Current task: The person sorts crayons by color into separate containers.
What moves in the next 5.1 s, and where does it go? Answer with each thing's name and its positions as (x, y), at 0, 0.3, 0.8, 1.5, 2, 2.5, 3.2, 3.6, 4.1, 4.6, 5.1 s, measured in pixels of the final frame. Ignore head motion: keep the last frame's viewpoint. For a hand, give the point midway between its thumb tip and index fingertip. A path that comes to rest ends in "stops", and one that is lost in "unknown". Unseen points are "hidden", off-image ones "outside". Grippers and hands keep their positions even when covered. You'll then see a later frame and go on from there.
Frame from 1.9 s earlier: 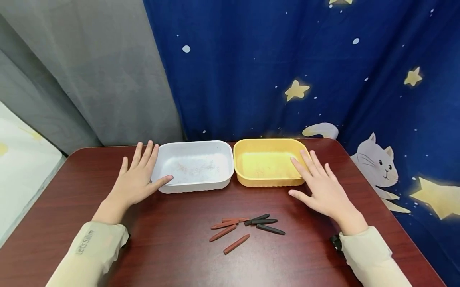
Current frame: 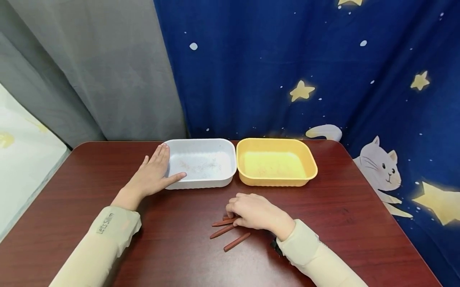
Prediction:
red-brown crayon: (225, 223) (225, 223) (223, 219) (212, 194) (203, 177) (198, 168) (196, 169) (198, 172) stops
right hand: (231, 223) (230, 223) (228, 218) (217, 194) (208, 178) (203, 170) (199, 170) (200, 171) (204, 167) (218, 183) (223, 208)

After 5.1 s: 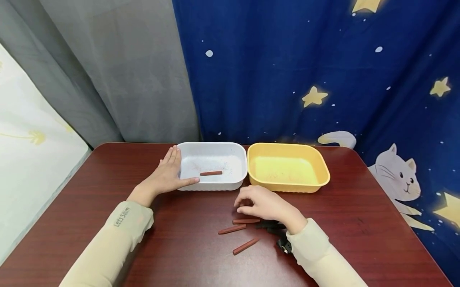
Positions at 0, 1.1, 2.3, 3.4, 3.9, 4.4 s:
red-brown crayon: (247, 221) (239, 222) (230, 201) (220, 181) (213, 171) (211, 165)
right hand: (233, 210) (236, 223) (224, 202) (214, 181) (208, 172) (207, 167)

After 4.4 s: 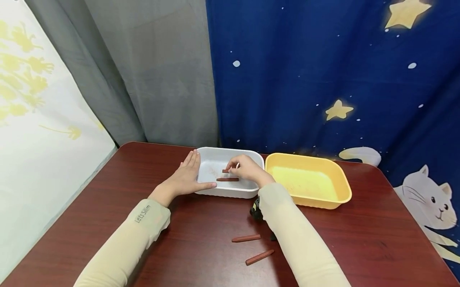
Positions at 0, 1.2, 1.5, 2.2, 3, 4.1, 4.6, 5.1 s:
red-brown crayon: (246, 238) (246, 238) (246, 238) (246, 238) (246, 238) (242, 236) (241, 229) (240, 214)
right hand: (225, 172) (226, 172) (227, 170) (234, 190) (233, 231) (238, 237) (236, 230) (234, 216)

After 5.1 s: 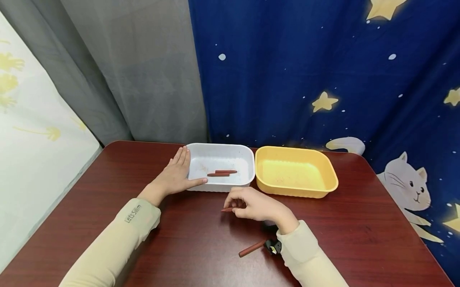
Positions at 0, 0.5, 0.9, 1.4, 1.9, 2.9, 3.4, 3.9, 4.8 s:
red-brown crayon: (231, 210) (224, 195) (223, 185) (220, 174) stops
right hand: (225, 211) (219, 197) (217, 186) (214, 176) (211, 172) (212, 172) (215, 169) (227, 165) (237, 218)

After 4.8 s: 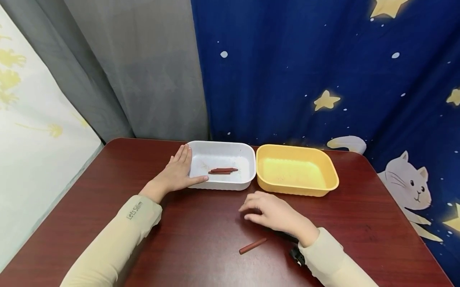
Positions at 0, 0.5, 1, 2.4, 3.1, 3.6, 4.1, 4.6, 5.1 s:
red-brown crayon: (253, 246) (253, 246) (252, 245) (246, 234) (241, 208) (239, 188) (232, 170) (225, 161) (221, 161)
right hand: (238, 216) (244, 237) (247, 246) (245, 236) (239, 210) (236, 189) (228, 172) (222, 162) (219, 161)

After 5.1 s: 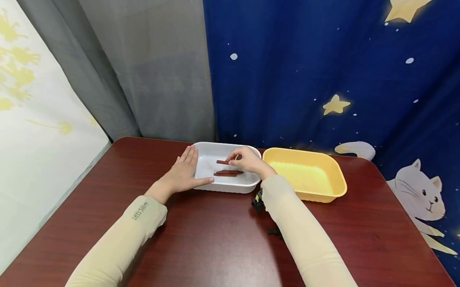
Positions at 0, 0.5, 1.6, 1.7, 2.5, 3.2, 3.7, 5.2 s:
right hand: (225, 163) (224, 167) (229, 166) (234, 165) (282, 171) (320, 170) unknown

